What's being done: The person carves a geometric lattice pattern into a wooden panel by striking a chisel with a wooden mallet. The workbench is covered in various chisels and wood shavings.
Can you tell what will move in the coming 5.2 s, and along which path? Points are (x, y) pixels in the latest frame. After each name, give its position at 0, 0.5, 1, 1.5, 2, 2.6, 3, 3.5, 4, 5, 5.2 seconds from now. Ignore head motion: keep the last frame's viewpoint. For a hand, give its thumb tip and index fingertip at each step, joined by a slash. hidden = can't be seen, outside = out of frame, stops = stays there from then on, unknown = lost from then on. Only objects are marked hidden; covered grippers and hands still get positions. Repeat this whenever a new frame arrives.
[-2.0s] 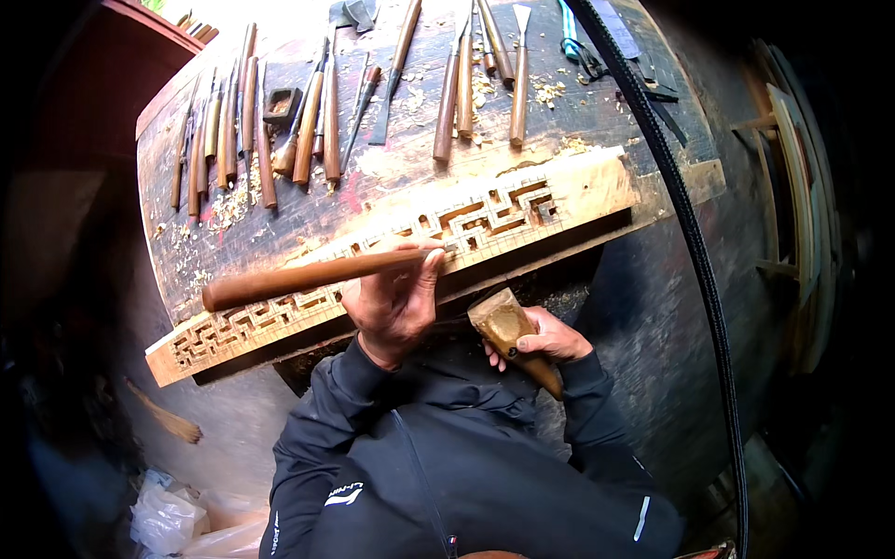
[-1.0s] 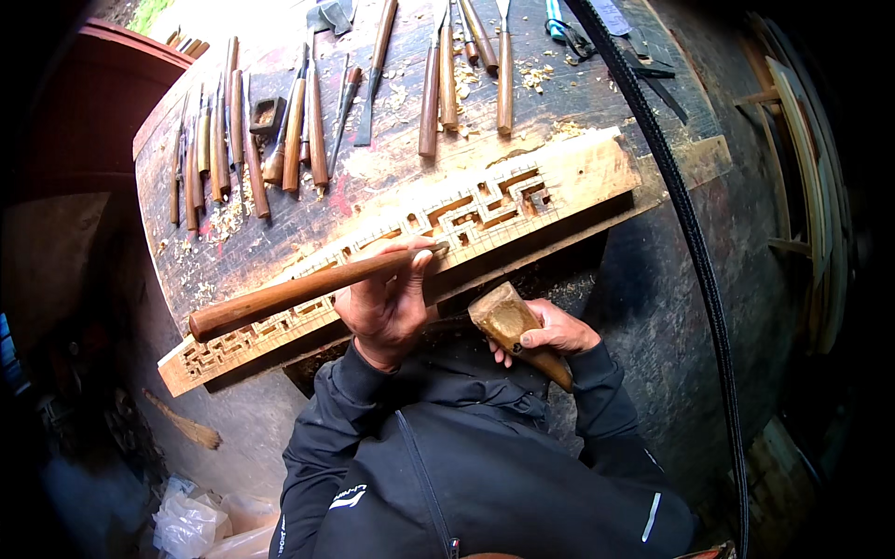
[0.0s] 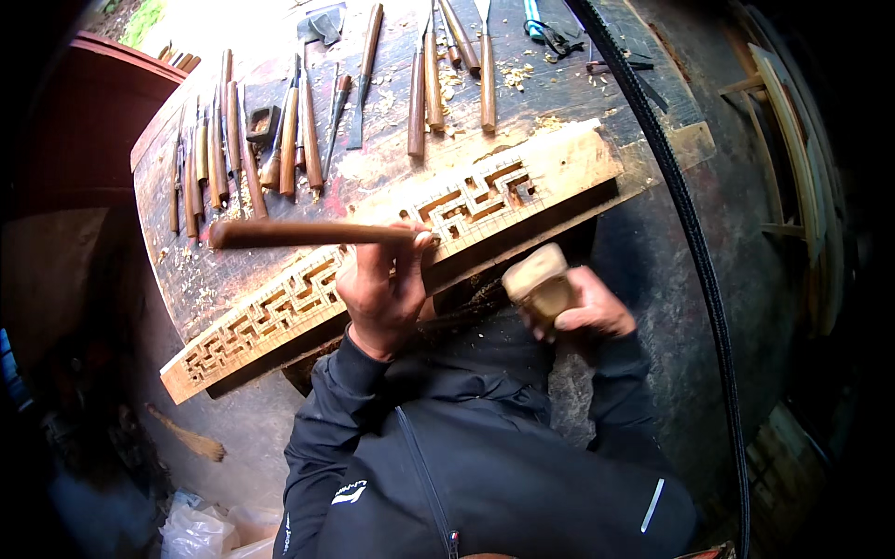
long wooden-handled chisel: (324, 233) (432, 171) (454, 183) (316, 221) (322, 232) (340, 234) (374, 216) (464, 222) (263, 246) (270, 276) (273, 271)
wooden mallet: (544, 289) outside (533, 8) (591, 104) (569, 116) (569, 122) (562, 107) (557, 135) (613, 167) (551, 178) (553, 178)
left hand: (421, 236)/(407, 224) (443, 224)/(434, 215) (443, 227)/(435, 224) (409, 229)/(387, 205) (420, 240)/(404, 215) (428, 239)/(421, 217) (439, 234)/(439, 215) (447, 236)/(454, 237) (357, 241)/(340, 222) (366, 273)/(357, 255) (368, 271)/(360, 256)
right hand: (559, 325)/(519, 291) (563, 83)/outside (539, 30)/outside (577, 140)/(592, 28) (551, 160)/(564, 41) (546, 172)/(554, 43) (537, 152)/(541, 11) (570, 144)/(550, 12) (571, 198)/(622, 103) (531, 210)/(547, 124) (538, 206)/(550, 121)

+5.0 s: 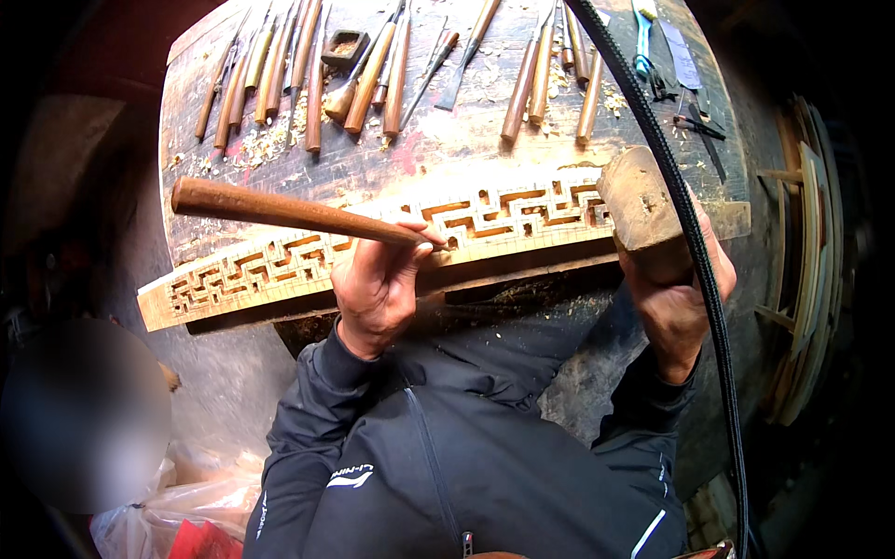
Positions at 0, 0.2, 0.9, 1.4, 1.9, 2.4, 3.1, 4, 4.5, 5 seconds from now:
long wooden-handled chisel: (310, 217) (315, 212) (377, 202) (479, 226) (368, 180) (386, 175) (526, 205) (358, 160) (374, 162) (384, 159)
wooden mallet: (649, 217) (649, 216) (647, 206) (619, 256) (712, 206) (689, 196) (708, 225) stops
left hand: (421, 244)/(421, 223) (422, 242)/(422, 224) (429, 240)/(440, 230) (437, 258)/(447, 247) (430, 232)/(438, 211) (429, 235)/(441, 214) (449, 249)/(474, 219) (433, 245)/(427, 216) (433, 252)/(435, 225) (433, 250)/(438, 252)
right hand: (617, 238)/(666, 169) (622, 235)/(670, 168) (611, 231)/(670, 144) (640, 243)/(745, 140) (638, 241)/(769, 123) (618, 229)/(743, 113) (650, 229)/(779, 119) (737, 277)/(757, 155) (763, 276)/(755, 149) (761, 275)/(757, 158)

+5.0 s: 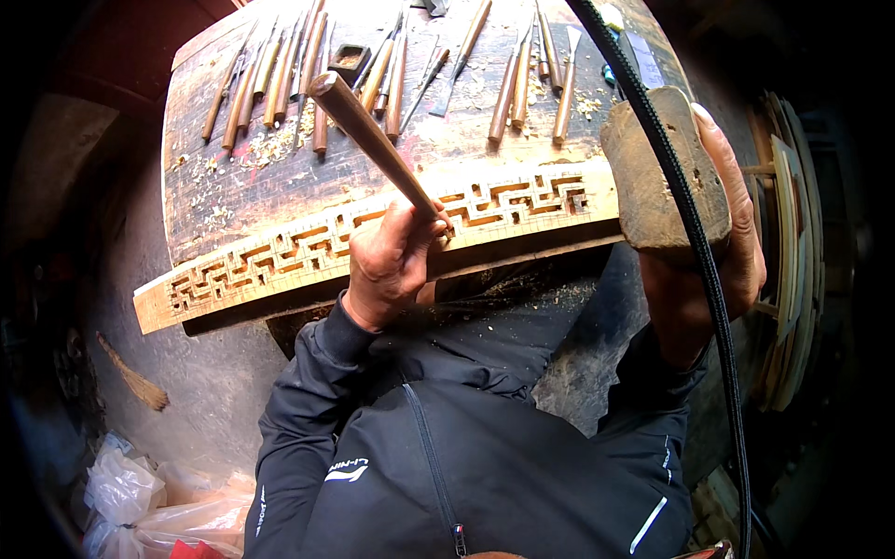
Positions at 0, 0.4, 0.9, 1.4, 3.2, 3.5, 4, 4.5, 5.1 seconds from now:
long wooden-handled chisel: (385, 158) (460, 154) (509, 183) (505, 207) (424, 154) (439, 161) (450, 185) (325, 169) (334, 164)
wooden mallet: (664, 179) (653, 173) (766, 166) (619, 156) (629, 128) (637, 114) (611, 76) (633, 119) (632, 127)
left hand: (429, 240)/(434, 240) (439, 229)/(449, 209) (454, 230)/(459, 215) (452, 236)/(464, 213) (439, 221)/(444, 202) (447, 225)/(448, 209) (443, 228)/(446, 213) (411, 206)/(392, 185) (419, 207)/(397, 189)
right hand: (716, 212)/(699, 124) (688, 199)/(693, 116) (673, 174)/(763, 124) (616, 168)/(652, 69) (610, 170)/(689, 67) (631, 155)/(706, 60) (595, 115)/(621, 1) (605, 160)/(658, 67) (605, 162)/(655, 82)

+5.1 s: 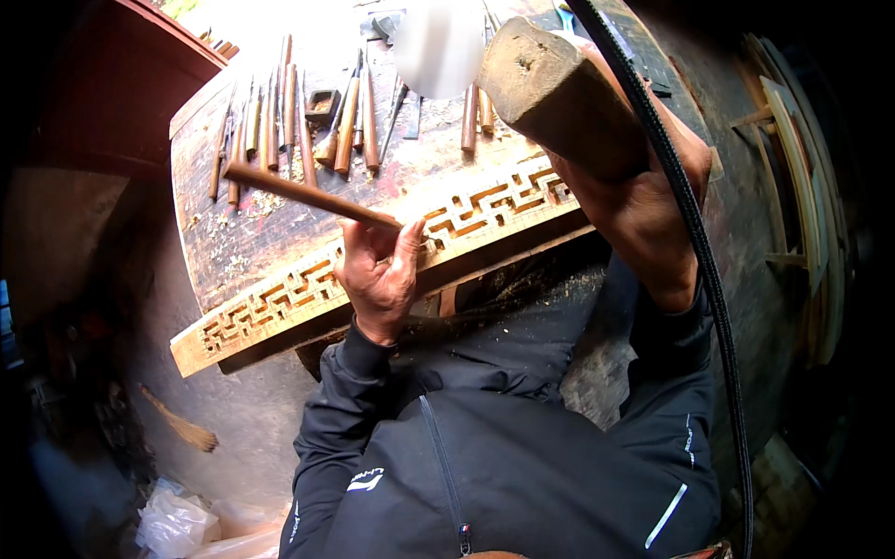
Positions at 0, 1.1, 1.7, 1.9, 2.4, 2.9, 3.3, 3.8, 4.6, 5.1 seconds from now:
long wooden-handled chisel: (326, 203) (352, 209) (407, 192) (336, 199) (319, 224) (324, 222) (331, 211) (362, 193) (312, 219) (333, 222)
wooden mallet: (565, 105) (449, 68) (421, 99) (455, 103) (479, 105) (476, 108) (433, 117) (321, 118) (381, 103) (374, 125)
left hand: (410, 227)/(386, 214) (429, 227)/(406, 218) (444, 228)/(425, 220) (412, 229)/(392, 221) (409, 233)/(387, 223) (414, 233)/(395, 222) (415, 230)/(399, 220) (430, 223)/(413, 214) (404, 227)/(385, 218) (419, 232)/(400, 218)
right hand: (552, 147)/(570, 53) (504, 107)/(464, 9) (500, 69)/(402, 8) (502, 90)/(416, 13) (496, 132)/(442, 55) (485, 135)/(442, 70) (463, 129)/(422, 70) (428, 111)/(392, 58) (436, 121)/(429, 75) (423, 117)/(431, 79)

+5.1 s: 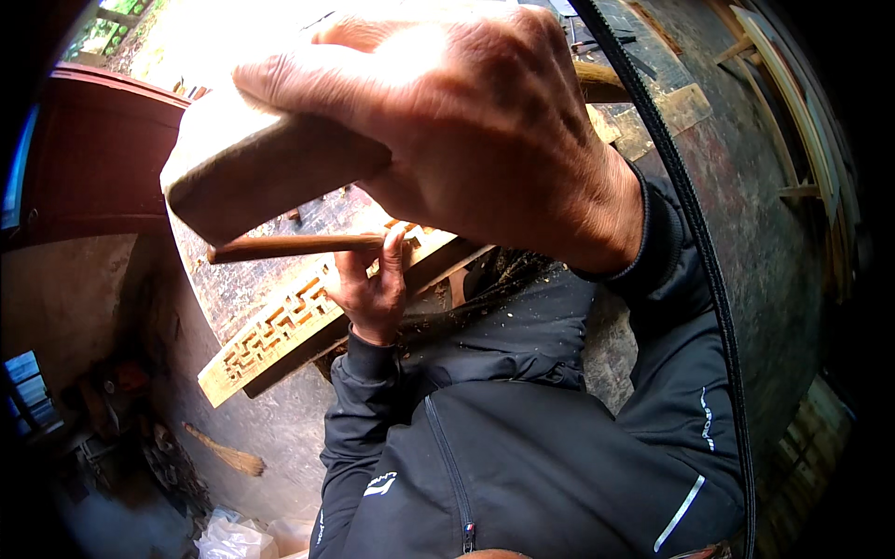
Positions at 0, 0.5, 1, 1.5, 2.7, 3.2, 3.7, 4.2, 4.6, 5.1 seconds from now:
long wooden-handled chisel: (308, 245) (323, 241) (276, 255) (230, 270) (236, 473) (248, 486) (287, 501) (218, 348) (245, 271) (265, 279)
wooden mallet: (280, 161) (234, 222) (382, 139) (502, 114) (432, 153) (432, 153) (432, 153) (465, 145) (501, 136) (506, 130)
left hand: (392, 235)/(370, 227) (393, 251)/(376, 225) (353, 242)/(334, 240) (294, 255)/(281, 251) (233, 522)/(178, 503) (236, 515)/(206, 539) outside (257, 330)/(239, 301) (321, 262)/(305, 254) (349, 253)/(328, 233)
right hand: (315, 141)/(297, 109) (279, 147)/(297, 124) (427, 120)/(352, 64) (487, 144)/(489, 79) (572, 509)/(447, 301) (496, 552)/(379, 475) outside (502, 141)/(497, 108) (522, 162)/(512, 99) (519, 163)/(515, 98)

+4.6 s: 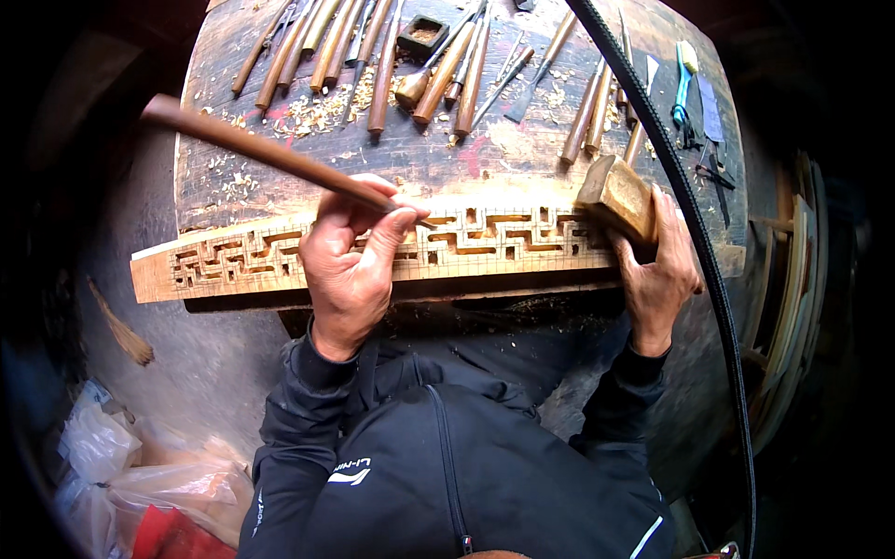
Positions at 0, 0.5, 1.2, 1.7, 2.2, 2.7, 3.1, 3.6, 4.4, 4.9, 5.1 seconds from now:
long wooden-handled chisel: (291, 164) (311, 187) (301, 191) (311, 166) (335, 142) (390, 141) (547, 173) (533, 189) (351, 154) stops
wooden mallet: (626, 205) (629, 201) (629, 202) (627, 202) (661, 190) (708, 205) hidden (699, 171) (708, 223) (691, 215) (689, 213)
left hand: (405, 212)/(387, 189) (437, 219)/(429, 182) (428, 217)/(419, 197) (431, 212)/(421, 196) (439, 207)/(426, 189) (454, 213)/(442, 192) (476, 217)/(483, 185) (451, 221)/(468, 188) (433, 209)/(423, 193) (437, 207)/(428, 189) (440, 207)/(432, 189)
right hand: (619, 233)/(659, 187) (612, 229)/(657, 185) (616, 227)/(658, 185) (616, 227)/(658, 185) (641, 215)/(683, 183) (726, 244)/(675, 157) (773, 196)/(838, 176) (686, 179)/(773, 89) (672, 244)/(752, 175) (657, 247)/(738, 174) (652, 249)/(731, 174)

